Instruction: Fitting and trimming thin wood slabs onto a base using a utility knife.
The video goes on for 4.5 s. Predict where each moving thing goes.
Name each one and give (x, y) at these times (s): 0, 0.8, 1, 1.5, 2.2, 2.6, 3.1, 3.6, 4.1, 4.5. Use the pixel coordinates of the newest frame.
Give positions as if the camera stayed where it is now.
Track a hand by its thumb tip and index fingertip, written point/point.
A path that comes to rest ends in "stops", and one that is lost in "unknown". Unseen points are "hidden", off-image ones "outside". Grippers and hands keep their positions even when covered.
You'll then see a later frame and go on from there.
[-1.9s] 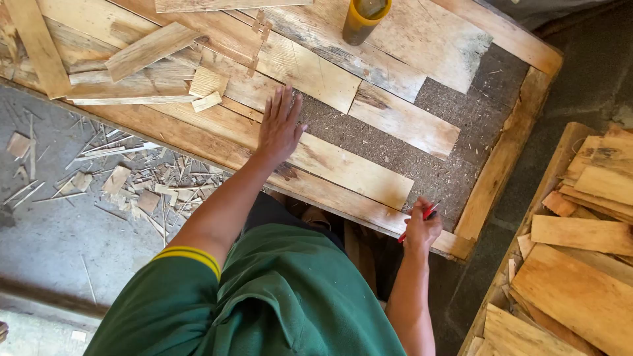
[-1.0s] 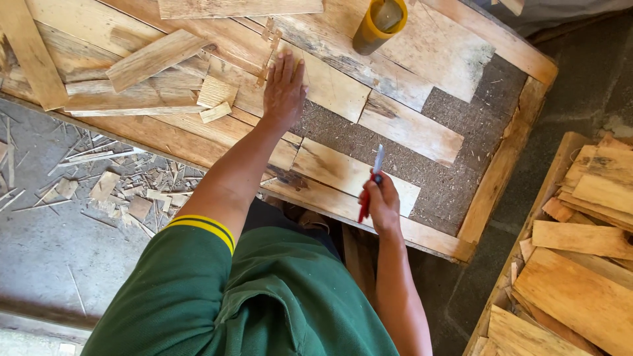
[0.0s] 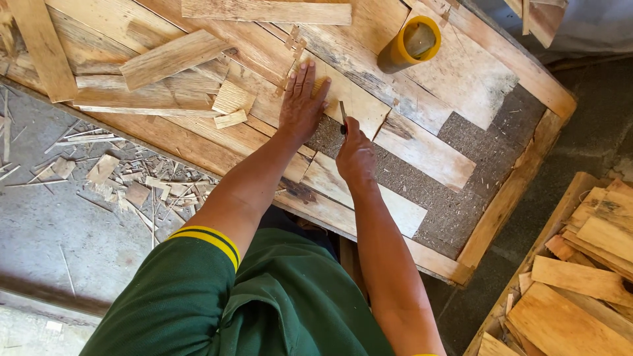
red utility knife: (345, 125) (342, 122) (343, 126) (345, 147) (343, 123) (344, 128) (348, 147) (342, 122) (339, 119) (342, 134)
right hand: (346, 138)/(349, 120) (343, 142)/(345, 114) (341, 148)/(344, 118) (348, 156)/(345, 139) (348, 135)/(346, 113) (346, 139)/(344, 120) (352, 155)/(349, 138) (346, 132)/(346, 110) (344, 135)/(339, 111) (345, 144)/(342, 127)

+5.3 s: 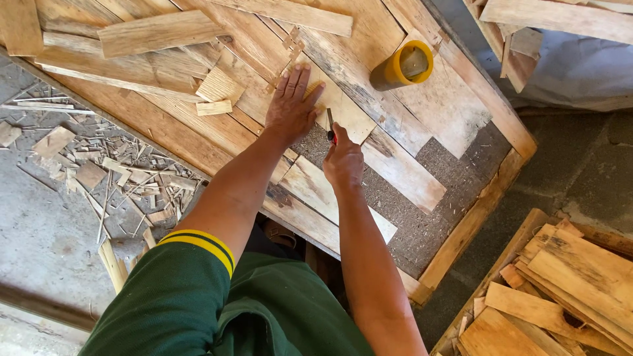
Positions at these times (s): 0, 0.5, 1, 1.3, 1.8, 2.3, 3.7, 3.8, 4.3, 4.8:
red utility knife: (332, 133) (329, 132) (331, 164) (346, 199) (420, 247) (432, 235) (403, 258) (392, 258) (350, 253) (329, 240)
left hand: (320, 111)/(323, 82) (320, 108)/(322, 81) (318, 108)/(324, 80) (322, 107)/(325, 81) (337, 127)/(342, 99) (352, 173)/(365, 156) (229, 143)/(214, 115) (219, 136)/(203, 106) (228, 148)/(212, 122) (174, 126)/(149, 105)
right hand: (333, 145)/(336, 124) (332, 154)/(333, 124) (333, 171)/(332, 155) (342, 205)/(349, 192) (413, 245)/(416, 241) (425, 232)/(436, 227) (396, 255)/(400, 248) (385, 252)/(389, 247) (343, 247)/(347, 244) (322, 237)/(328, 237)

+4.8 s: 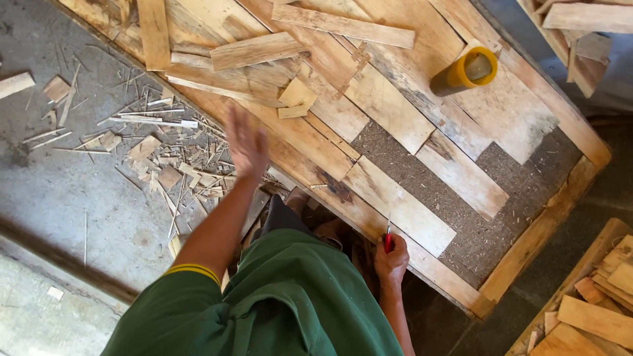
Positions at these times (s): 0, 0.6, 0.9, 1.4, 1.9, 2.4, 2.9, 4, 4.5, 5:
red utility knife: (388, 240) (386, 239) (386, 239) (386, 240) (384, 244) (397, 247) (438, 259) (440, 260) (448, 269) (443, 258)
long tan wood slab: (153, 25) (152, 25) (161, 21) (181, 21) (196, 25) stops
left hand: (260, 126)/(246, 106) (166, 62)/(137, 39) (155, 40)/(162, 43) (174, 30)/(175, 29) (260, 113)/(237, 89) (334, 219)/(343, 190) (343, 219)/(353, 189) (345, 218)/(352, 188) (333, 208)/(333, 183) (346, 201)/(351, 180)
right hand: (381, 238)/(387, 238) (379, 237)/(385, 235) (379, 237)/(385, 234) (380, 239)/(386, 237) (379, 242)/(385, 241) (390, 242)/(392, 243) (432, 252)/(433, 256) (432, 253)/(434, 253) (441, 261)/(444, 260) (435, 251)/(437, 253)

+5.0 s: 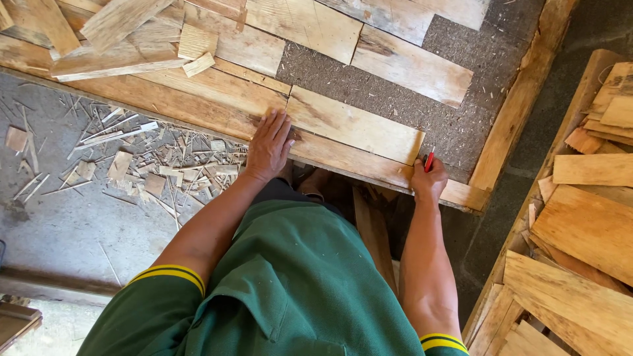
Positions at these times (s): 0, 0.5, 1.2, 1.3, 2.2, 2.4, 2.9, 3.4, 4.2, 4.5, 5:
red utility knife: (428, 163) (423, 150) (362, 118) (365, 113) (369, 148) (368, 148) (363, 149) (380, 161) (427, 149) stops
pale rectangular wood slab with a dark smudge: (354, 125) (353, 124) (354, 123) (356, 123) (367, 118) (365, 118) (358, 119) (351, 120) (347, 119) stops
left hand: (292, 140)/(287, 117) (292, 141)/(289, 122) (293, 142)/(286, 128) (293, 141)/(286, 127) (284, 139)/(282, 123) stops
right hand: (418, 159)/(421, 160) (415, 151)/(421, 148) (358, 131)/(365, 109) (364, 122)/(368, 113) (358, 134)/(364, 135) (356, 135)/(361, 137) (350, 137)/(352, 138) (371, 150)/(370, 151) (413, 147)/(417, 146) stops

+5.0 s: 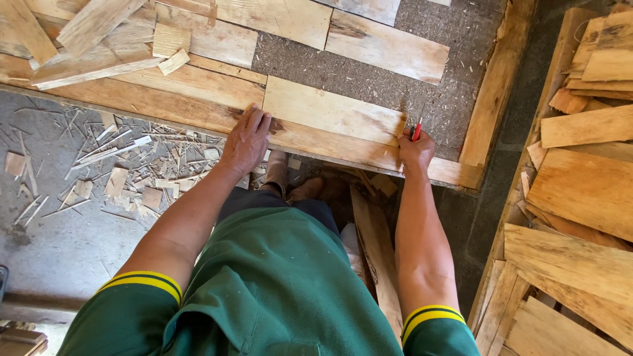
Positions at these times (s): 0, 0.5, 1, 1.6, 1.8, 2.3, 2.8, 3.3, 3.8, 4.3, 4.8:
red utility knife: (416, 132) (414, 133) (435, 148) (426, 163) (430, 159) (426, 139) (427, 135) (424, 134) (422, 138) (426, 154) (427, 133)
left hand: (267, 136)/(267, 113) (265, 135)/(264, 113) (274, 137)/(272, 112) (387, 153)/(399, 125) (400, 145)/(411, 118) (411, 137)/(418, 112) (412, 136)/(420, 111) (415, 132)/(421, 110) stops
right hand: (400, 135)/(405, 133) (399, 136)/(404, 134) (422, 141)/(427, 139) (417, 170)/(428, 156) (424, 167)/(440, 151) (422, 152)/(433, 135) (424, 149)/(433, 133) (421, 145)/(429, 130) (423, 153)/(426, 135) (428, 167)/(430, 150) (425, 148)/(431, 131)

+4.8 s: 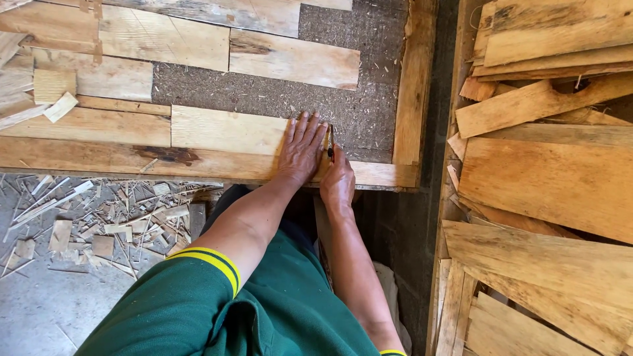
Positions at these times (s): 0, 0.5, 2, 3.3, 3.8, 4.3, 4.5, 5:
red utility knife: (331, 148) (330, 157) (285, 162) (198, 108) (206, 112) stops
pale rectangular wood slab with a dark smudge: (249, 133) (249, 133) (259, 135) (264, 125) (263, 123) stops
left hand: (323, 146)/(325, 121) (323, 147)/(324, 122) (218, 154)/(201, 128) (207, 152)/(179, 132) (213, 151)/(181, 132) (211, 147)/(181, 132) (207, 141)/(183, 131) (199, 130)/(167, 118)
right hand: (333, 163)/(336, 145) (334, 171)/(333, 153) (278, 166)/(285, 157) (201, 129)/(197, 108) (208, 130)/(209, 114) (209, 130)/(211, 114) (211, 130)/(213, 114) (208, 129)/(205, 108)

